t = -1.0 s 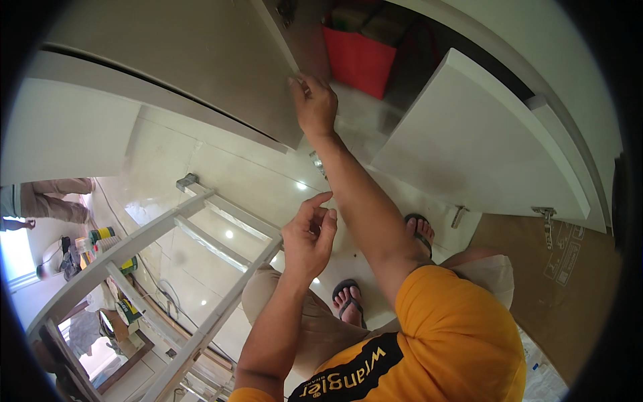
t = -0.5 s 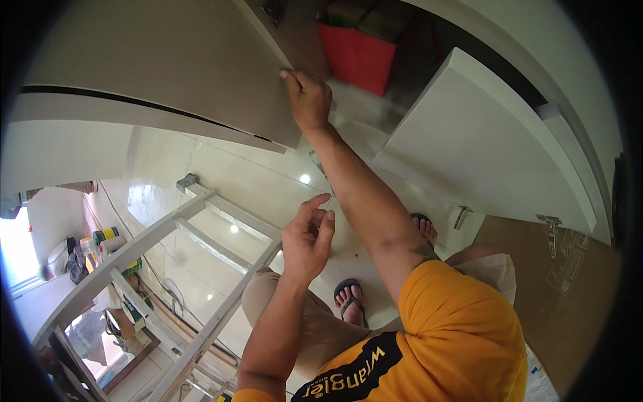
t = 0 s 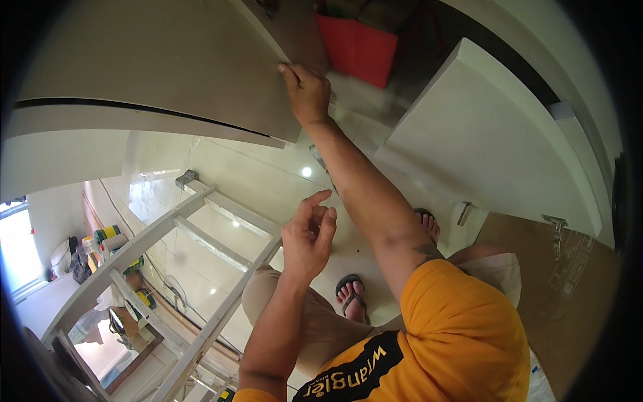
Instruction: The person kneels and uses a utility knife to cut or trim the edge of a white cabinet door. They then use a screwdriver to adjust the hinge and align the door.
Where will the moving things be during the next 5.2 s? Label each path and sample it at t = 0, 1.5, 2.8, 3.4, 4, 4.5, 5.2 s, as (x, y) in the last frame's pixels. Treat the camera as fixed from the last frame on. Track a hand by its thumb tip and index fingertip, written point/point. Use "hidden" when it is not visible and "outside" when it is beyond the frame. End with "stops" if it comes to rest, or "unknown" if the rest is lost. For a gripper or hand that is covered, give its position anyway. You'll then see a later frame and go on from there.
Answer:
left hand: (332, 211)/(327, 197) (332, 210)/(328, 196) (328, 209)/(323, 193) (330, 208)/(324, 193) (328, 207)/(323, 193) (326, 207)/(322, 192) (309, 190)/(306, 177)
right hand: (280, 68)/(285, 70) (282, 70)/(288, 77) (300, 72)/(301, 72) (284, 73)/(286, 72) (285, 73)/(286, 73) (292, 75)/(294, 75) (294, 74)/(295, 74)

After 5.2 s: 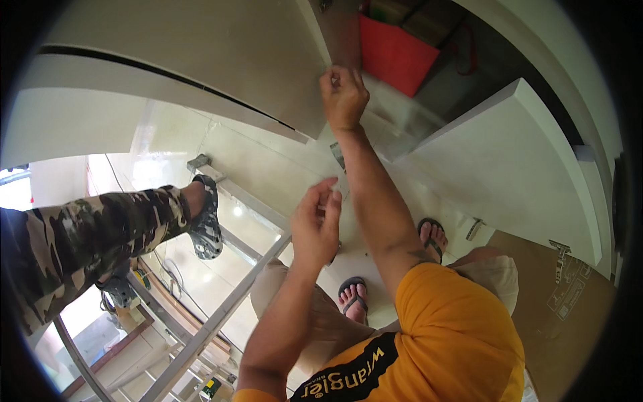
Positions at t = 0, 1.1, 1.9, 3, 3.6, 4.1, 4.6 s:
putty knife with gray and yellow handle: (340, 159) (340, 159) (352, 167) (386, 119) (469, 15) (421, 48) (383, 85)
left hand: (336, 191)/(333, 177) (323, 72)/(320, 73) (333, 168)/(329, 163) (317, 166)/(291, 144) (331, 189)/(314, 164) (333, 183)/(315, 159) (334, 182)/(315, 157)
right hand: (330, 71)/(330, 71) (347, 76)/(348, 80) (349, 167)/(340, 156) (350, 116)/(352, 113) outside (338, 19)/(341, 16) (347, 68)/(346, 64)

